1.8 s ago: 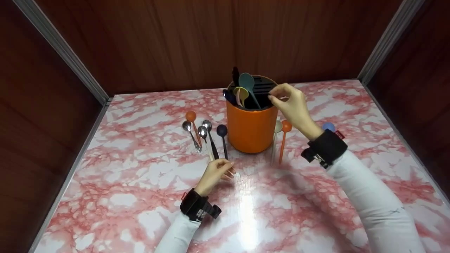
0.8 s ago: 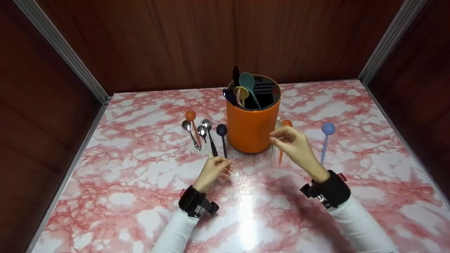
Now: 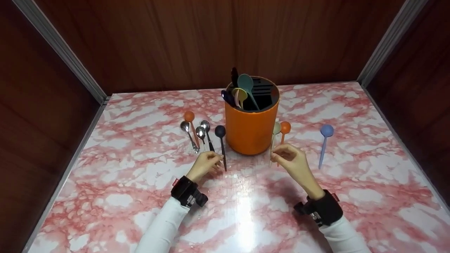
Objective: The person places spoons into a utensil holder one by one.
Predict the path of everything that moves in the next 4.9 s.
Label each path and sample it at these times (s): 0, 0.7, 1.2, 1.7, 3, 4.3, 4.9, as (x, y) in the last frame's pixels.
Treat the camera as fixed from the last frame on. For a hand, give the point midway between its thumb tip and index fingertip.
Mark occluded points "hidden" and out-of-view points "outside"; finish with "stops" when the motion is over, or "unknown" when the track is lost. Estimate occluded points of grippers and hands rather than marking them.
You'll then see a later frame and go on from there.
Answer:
steel spoon with cream handle: (205, 146) (205, 146) (205, 146) (207, 148) (205, 144) (215, 146) (225, 151)
left hand: (226, 156) (213, 144) (208, 142) (208, 140) (207, 134) (217, 136) (227, 140)

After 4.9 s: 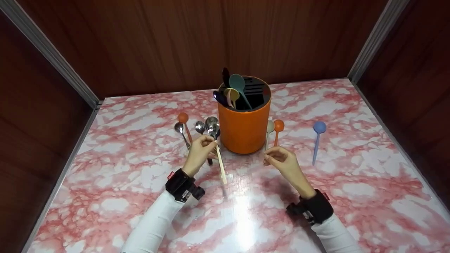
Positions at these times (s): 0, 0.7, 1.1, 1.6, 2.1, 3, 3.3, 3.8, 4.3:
steel spoon with cream handle: (218, 150) (233, 152) (242, 154) (248, 156) (251, 157) (251, 156) (252, 150) (256, 136) (262, 117)
left hand: (221, 140) (236, 142) (243, 144) (249, 146) (253, 148) (254, 149) (245, 148) (234, 156) (229, 162)
right hand: (269, 153) (263, 158) (260, 161) (258, 163) (257, 165) (255, 166) (256, 161) (260, 147) (265, 128)

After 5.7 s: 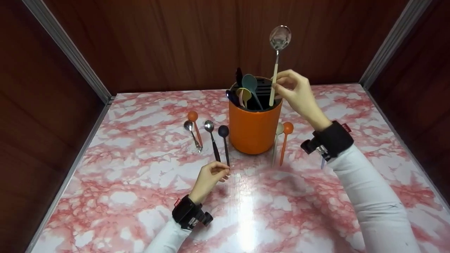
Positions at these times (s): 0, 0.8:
steel spoon with cream handle: (276, 67) (269, 76)

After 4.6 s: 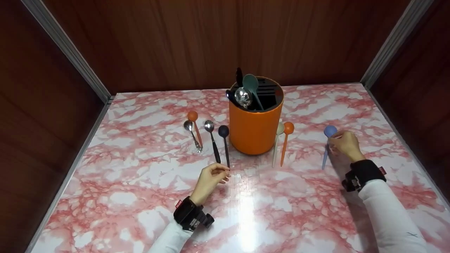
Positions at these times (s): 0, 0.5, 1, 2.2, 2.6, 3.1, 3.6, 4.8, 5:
lavender-blue plastic spoon: (328, 145) (327, 146) (326, 145) (327, 131) (322, 117) (315, 101) (308, 89) (283, 63) (279, 67)
right hand: (334, 136) (332, 140) (329, 143) (330, 127) (325, 113) (316, 99) (309, 88) (284, 66) (280, 69)

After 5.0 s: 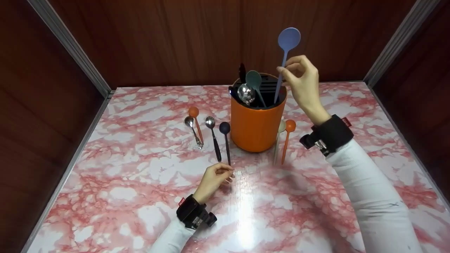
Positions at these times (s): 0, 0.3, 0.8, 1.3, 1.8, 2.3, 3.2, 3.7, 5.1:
lavender-blue plastic spoon: (283, 63) (280, 70) (275, 78) (274, 85) (255, 102) stops
right hand: (285, 66) (282, 72) (277, 80) (276, 86) (276, 87) (286, 85) (301, 99) (301, 112) (291, 132)

